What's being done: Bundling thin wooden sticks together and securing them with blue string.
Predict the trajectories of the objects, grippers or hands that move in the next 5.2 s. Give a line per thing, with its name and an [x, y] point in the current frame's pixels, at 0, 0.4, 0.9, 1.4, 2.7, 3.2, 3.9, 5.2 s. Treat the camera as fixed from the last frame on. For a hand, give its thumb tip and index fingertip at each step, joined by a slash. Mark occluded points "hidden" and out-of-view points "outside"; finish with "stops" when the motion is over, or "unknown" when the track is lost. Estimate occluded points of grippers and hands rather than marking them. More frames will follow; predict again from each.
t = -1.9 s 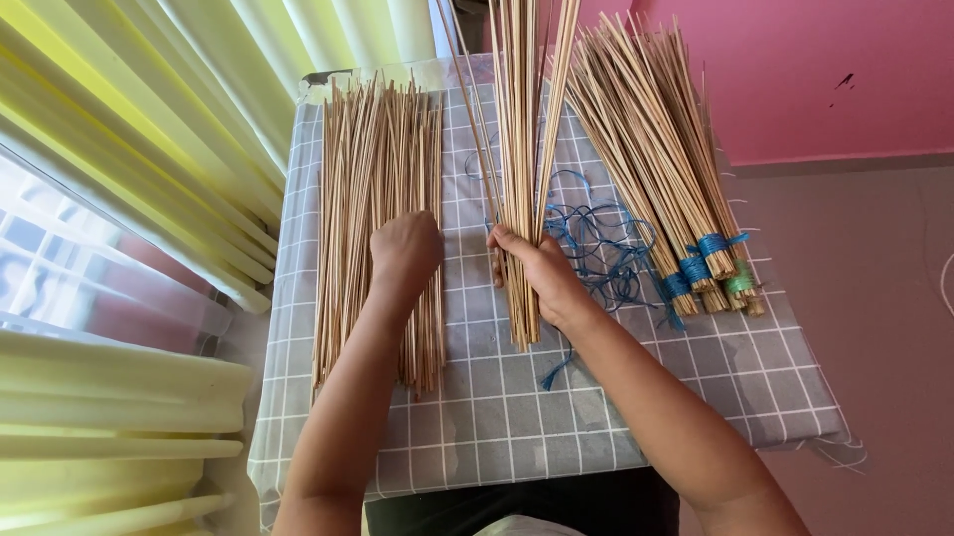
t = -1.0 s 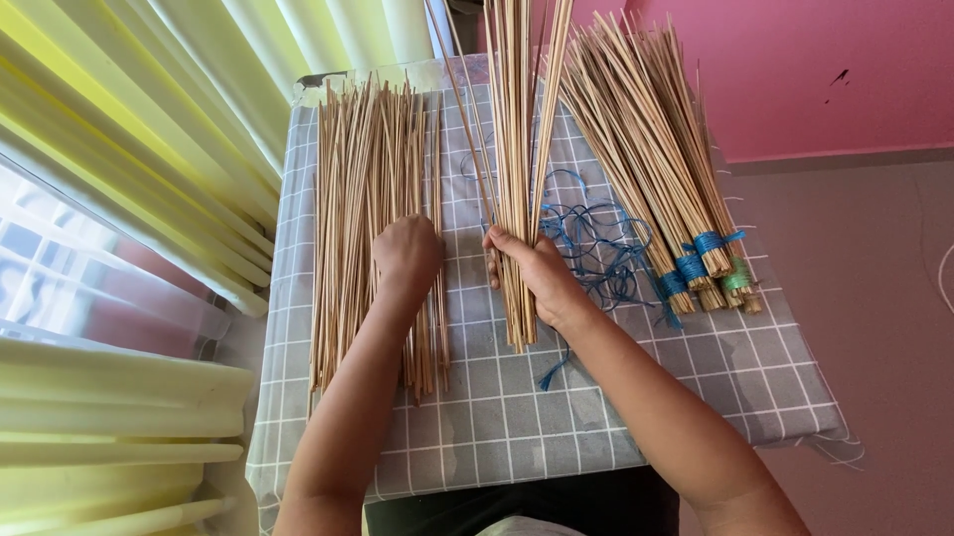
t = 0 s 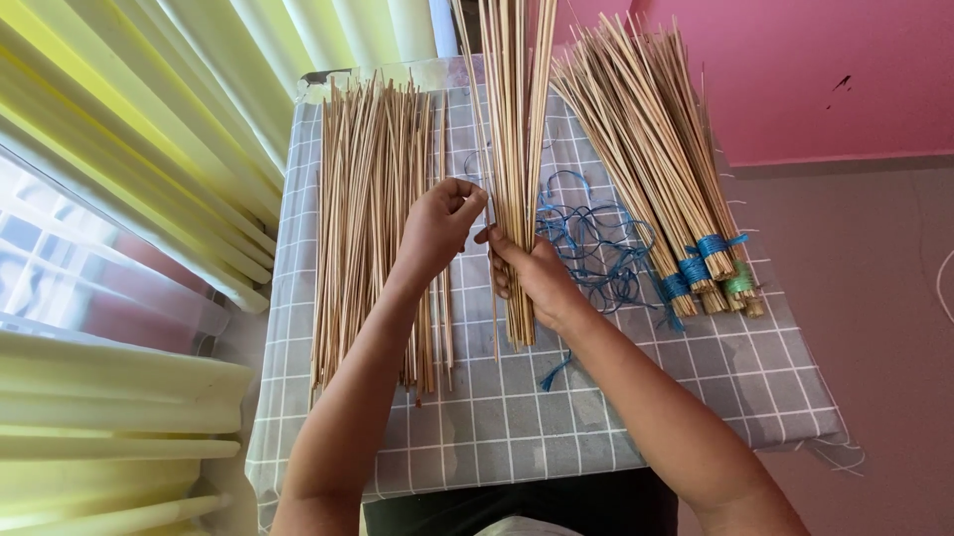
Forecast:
bundle of thin wooden sticks: [514, 164] [525, 162] [534, 162] [524, 163] [528, 161] [534, 158] [519, 163] [516, 164]
left hand: [480, 195]/[482, 200] [436, 250]/[422, 248] [435, 214]/[423, 222] [462, 218]/[449, 226] [440, 243]/[424, 239] [439, 226]/[429, 234] [431, 231]/[418, 238] [475, 188]/[467, 190]

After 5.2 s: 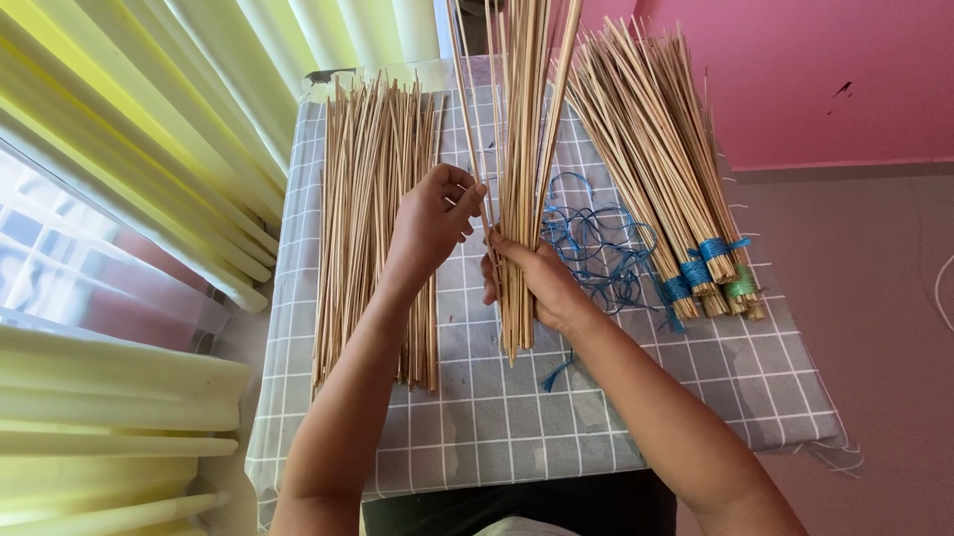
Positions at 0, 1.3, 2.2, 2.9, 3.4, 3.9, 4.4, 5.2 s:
bundle of thin wooden sticks: [523, 164] [486, 146] [633, 152] [636, 152] [627, 143] [624, 143] [630, 138] [572, 145]
left hand: [482, 188]/[473, 189] [550, 211]/[533, 210] [482, 355]/[475, 371] [502, 362]/[466, 371] [511, 395]/[479, 404] [505, 255]/[514, 280] [495, 251]/[461, 268] [518, 192]/[524, 127]
right hand: [488, 232]/[487, 243] [461, 262]/[461, 265] [546, 198]/[551, 239] [559, 194]/[562, 232] [554, 197]/[559, 233] [559, 197]/[561, 233] [558, 196]/[562, 231] [508, 222]/[518, 253]

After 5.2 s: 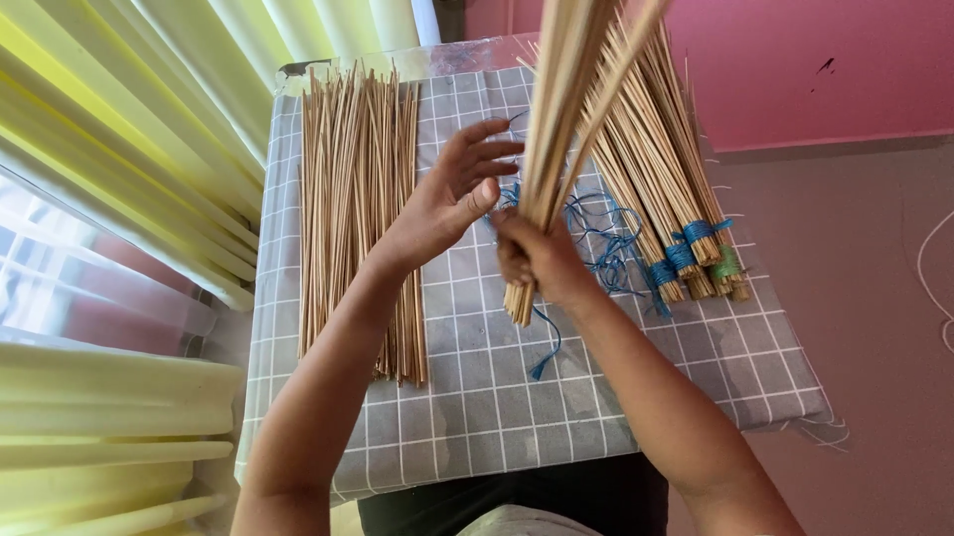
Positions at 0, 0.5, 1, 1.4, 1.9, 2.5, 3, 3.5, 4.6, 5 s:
bundle of thin wooden sticks: [555, 134] [472, 113] [464, 117] [465, 114] [435, 118] [470, 111] [483, 106] [473, 110] [453, 117] [468, 115]
left hand: [500, 184]/[504, 117] [519, 154]/[524, 141] [509, 154]/[512, 151] [515, 176]/[505, 197] [488, 152]/[485, 184] [520, 191]/[504, 210] [533, 193]/[509, 220] [524, 210]/[498, 231] [521, 187]/[493, 227] [524, 210]/[497, 231]
right hand: [493, 214]/[504, 246] [443, 282]/[435, 236] [441, 257]/[439, 244] [434, 282]/[430, 253] [425, 280]/[435, 273] [437, 277]/[434, 272] [436, 263]/[443, 279] [436, 267]/[439, 274] [437, 275]/[452, 298] [432, 278]/[447, 295]

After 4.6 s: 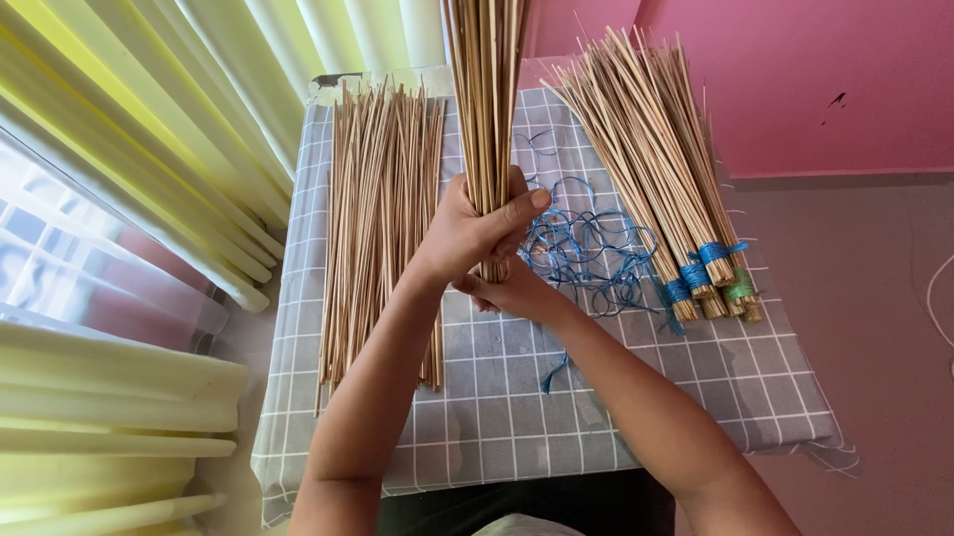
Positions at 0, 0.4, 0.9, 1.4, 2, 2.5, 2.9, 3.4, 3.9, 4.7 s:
bundle of thin wooden sticks: [486, 127] [499, 126] [497, 118] [504, 112] [525, 107] [521, 109] [521, 113] [413, 108] [362, 107] [378, 91]
left hand: [551, 194]/[522, 231] [551, 216]/[524, 236] [545, 256]/[512, 262] [548, 208]/[508, 234] [551, 252]/[511, 260] [552, 221]/[520, 240] [552, 231]/[516, 247] [501, 173]/[474, 207] [445, 141]/[415, 189] [461, 189]/[489, 148]
right hand: [458, 277]/[471, 301] [453, 280]/[466, 297] [450, 284]/[472, 304] [462, 270]/[474, 290] [456, 269]/[470, 290] [466, 267]/[472, 278] [460, 264]/[465, 272] [447, 269]/[454, 280] [460, 270]/[477, 285] [494, 248]/[509, 253]

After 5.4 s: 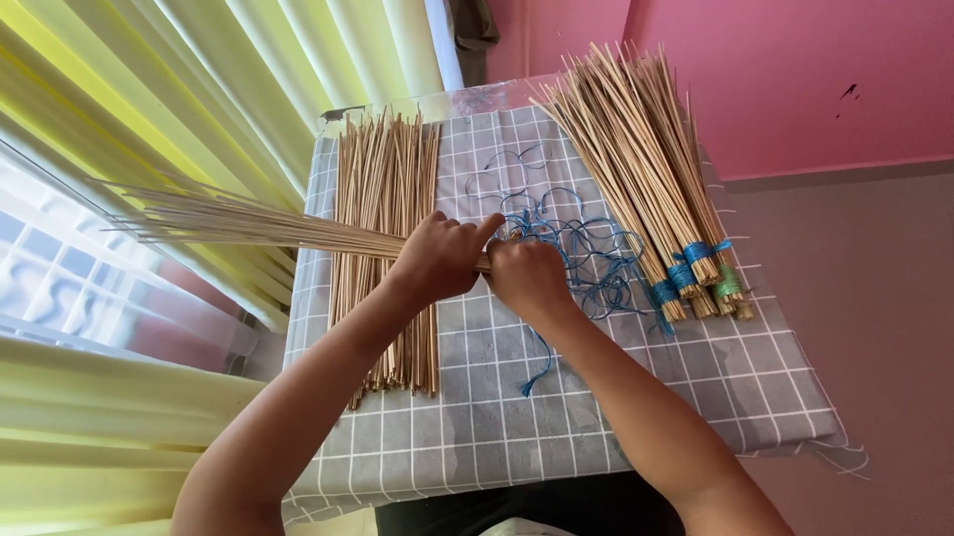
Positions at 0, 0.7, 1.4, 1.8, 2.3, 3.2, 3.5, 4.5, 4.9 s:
bundle of thin wooden sticks: [320, 234] [310, 261] [312, 255] [319, 272] [316, 267] [357, 261] [354, 262] [370, 272] [346, 257]
length of blue string: hidden hidden hidden hidden hidden hidden [531, 216] [506, 227] [495, 207]
left hand: [466, 263]/[497, 219] [460, 266]/[455, 270] [457, 257]/[454, 270] [463, 267]/[464, 267] [443, 245]/[444, 252] [452, 225]/[453, 218] [447, 228]/[448, 209] [469, 230]/[472, 203] [424, 200]/[426, 178]
right hand: [487, 264]/[498, 266] [486, 264]/[489, 254] [493, 263]/[497, 249] [494, 266]/[501, 254] [527, 202]/[513, 173] [547, 185]/[544, 199] [538, 196]/[541, 199] [489, 207]/[481, 194] [507, 205]/[503, 203]

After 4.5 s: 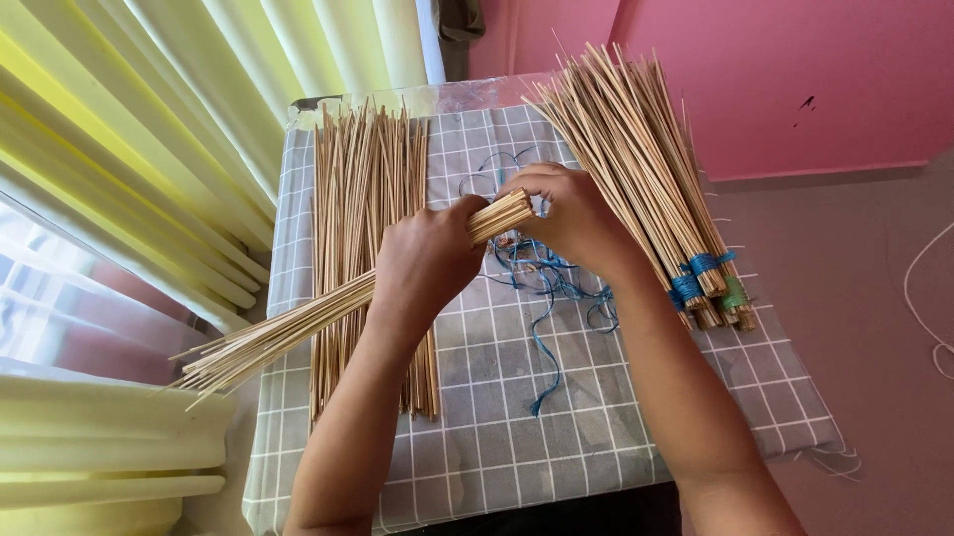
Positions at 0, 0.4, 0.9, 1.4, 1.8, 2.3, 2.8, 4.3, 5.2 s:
bundle of thin wooden sticks: [370, 287] [347, 273] [255, 248] [100, 276] [114, 269] [133, 250] [344, 300] [322, 289] [325, 296]
length of blue string: [522, 238] [511, 216] [416, 169] [365, 173] [390, 173] [432, 139] [452, 292] [462, 188] [488, 155]
left hand: [481, 241]/[483, 210] [436, 208]/[438, 184] [289, 163]/[294, 183] [85, 175]/[105, 186] [118, 176]/[134, 179] [155, 168]/[161, 176] [417, 249]/[446, 225] [405, 222]/[398, 228] [409, 239]/[405, 238]
right hand: [504, 216]/[496, 202] [520, 213]/[515, 211] [549, 205]/[536, 200] [587, 147]/[581, 177] [609, 160]/[607, 195] [697, 129]/[670, 163] [480, 231]/[450, 238] [484, 180]/[489, 182] [534, 145]/[536, 152]

